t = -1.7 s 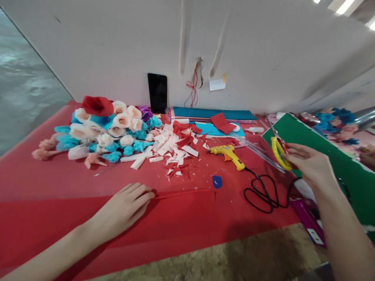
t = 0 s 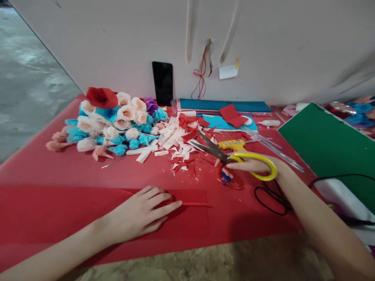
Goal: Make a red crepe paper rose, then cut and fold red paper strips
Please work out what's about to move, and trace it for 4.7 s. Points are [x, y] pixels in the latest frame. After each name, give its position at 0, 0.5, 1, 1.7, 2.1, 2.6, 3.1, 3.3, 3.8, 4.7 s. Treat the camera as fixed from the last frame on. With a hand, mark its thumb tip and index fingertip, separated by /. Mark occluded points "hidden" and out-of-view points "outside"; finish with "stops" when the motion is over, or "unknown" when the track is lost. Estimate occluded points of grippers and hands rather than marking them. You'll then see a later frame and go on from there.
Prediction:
scissors with red and yellow handles: [229, 159] [222, 150] [193, 158] [182, 148] [178, 142] [166, 147] [200, 128] [206, 126] [213, 126] [218, 122]
long red crepe paper sheet: [105, 217] [104, 217] [100, 220] [96, 217] [95, 219] [93, 219] [93, 222] [104, 219] stops
small dark blue piece: [226, 176] hidden hidden hidden hidden [208, 155] stops
left hand: [163, 211]/[180, 203] [166, 212]/[181, 202] [167, 213]/[182, 203] [167, 213]/[182, 202] [167, 214]/[183, 202] [168, 213]/[182, 202] [171, 204]/[181, 193] [176, 165]/[178, 155] [186, 141]/[184, 155] [194, 149]/[186, 167]
right hand: [226, 164]/[222, 167] [216, 156]/[209, 162] [193, 161]/[196, 168] [179, 153]/[175, 160] [174, 147]/[175, 156] [163, 150]/[162, 160] [195, 134]/[190, 134] [201, 134]/[197, 135] [208, 132]/[204, 133] [209, 132]/[202, 128]

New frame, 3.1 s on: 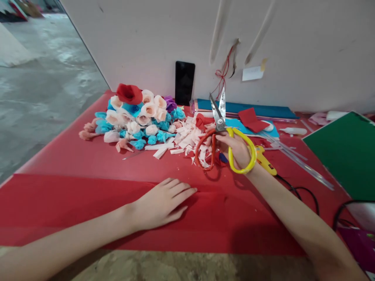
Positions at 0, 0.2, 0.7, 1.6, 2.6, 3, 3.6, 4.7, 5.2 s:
scissors with red and yellow handles: [221, 130] [229, 129] [238, 129] [243, 126] [256, 127] [235, 129] [226, 131] [298, 112] [273, 120]
long red crepe paper sheet: [114, 209] [125, 207] stops
pile of pale pink and red paper scraps: [192, 137] [193, 135] [197, 135] [196, 135] [198, 138] [202, 140] [202, 140] [202, 140] [200, 134]
left hand: [185, 203]/[195, 194] [194, 165]/[196, 156] [208, 142]/[203, 156] [213, 152]/[203, 168] [218, 167]/[210, 177] [199, 145]/[203, 139] [223, 136]/[218, 142] [197, 135]/[206, 134] [226, 138]/[222, 149]
right hand: [216, 136]/[210, 135] [224, 137]/[219, 137] [232, 136]/[227, 136] [232, 135]/[225, 131] [238, 130]/[226, 125] [227, 134]/[232, 121] [229, 139]/[232, 124] [281, 112]/[283, 108] [265, 115]/[263, 112]

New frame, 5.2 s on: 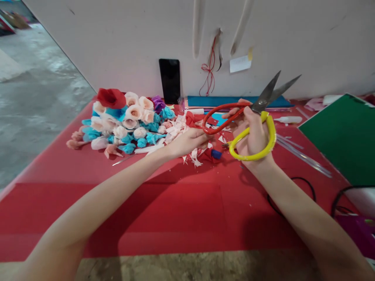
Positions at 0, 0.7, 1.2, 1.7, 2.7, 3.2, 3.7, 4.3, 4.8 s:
scissors with red and yellow handles: [255, 111] [283, 97] [244, 110] [238, 143] [252, 189] [249, 196] [255, 191] [250, 194] [244, 199]
long red crepe paper sheet: [117, 213] [117, 213] [117, 213] [117, 213] [102, 209] [107, 208] [110, 205] stops
left hand: [213, 134]/[211, 146] [189, 123]/[191, 119] [176, 168]/[196, 150] [169, 183]/[185, 171] [171, 192]/[182, 178] [188, 181]/[199, 175] [188, 184]/[195, 173] [182, 182]/[193, 182] [186, 194]/[201, 190]
right hand: [247, 107]/[246, 104] [278, 95]/[263, 95] [235, 117]/[228, 116] [229, 151]/[227, 145] [266, 192]/[247, 175] [268, 193]/[240, 180] [274, 192]/[248, 176] [267, 193]/[242, 179] [257, 194]/[232, 185]

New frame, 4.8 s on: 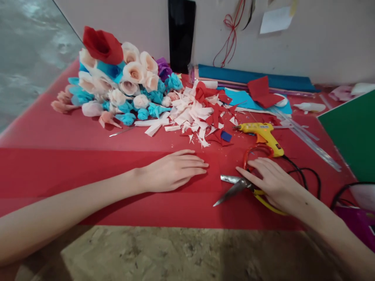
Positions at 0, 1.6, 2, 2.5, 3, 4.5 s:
scissors with red and yellow handles: [249, 183] hidden [243, 190] [237, 192] [237, 194] [220, 195]
long red crepe paper sheet: [108, 176] [130, 174] [130, 174] [130, 173] [128, 173] [121, 174]

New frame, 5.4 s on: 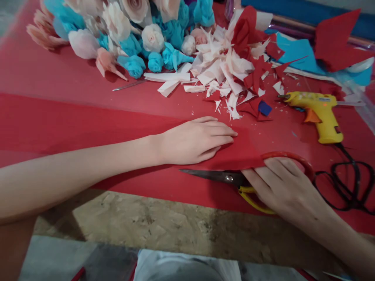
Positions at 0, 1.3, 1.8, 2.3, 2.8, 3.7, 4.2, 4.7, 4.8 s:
scissors with red and yellow handles: [236, 180] [273, 179] [273, 179] [273, 179] [273, 179] [272, 182] [255, 178] [257, 182] [257, 183]
long red crepe paper sheet: [129, 140] [130, 151] [129, 151] [130, 151] [131, 150] [133, 150] stops
left hand: [220, 146]/[234, 142] [216, 149]/[224, 153] stops

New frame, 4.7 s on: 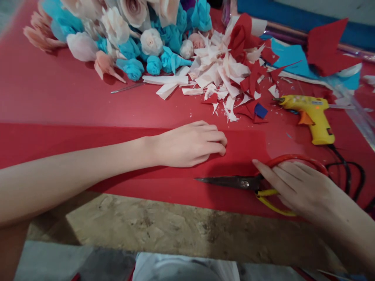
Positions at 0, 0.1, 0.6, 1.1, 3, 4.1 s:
scissors with red and yellow handles: [254, 183] [254, 184] [238, 181] [238, 183] hidden [254, 186]
long red crepe paper sheet: [135, 152] [134, 152] [134, 152] [135, 152] [156, 155] [165, 156]
right hand: [277, 176]/[259, 160] [275, 176]/[259, 156] [259, 175]/[243, 152] [262, 174]/[243, 164] unknown

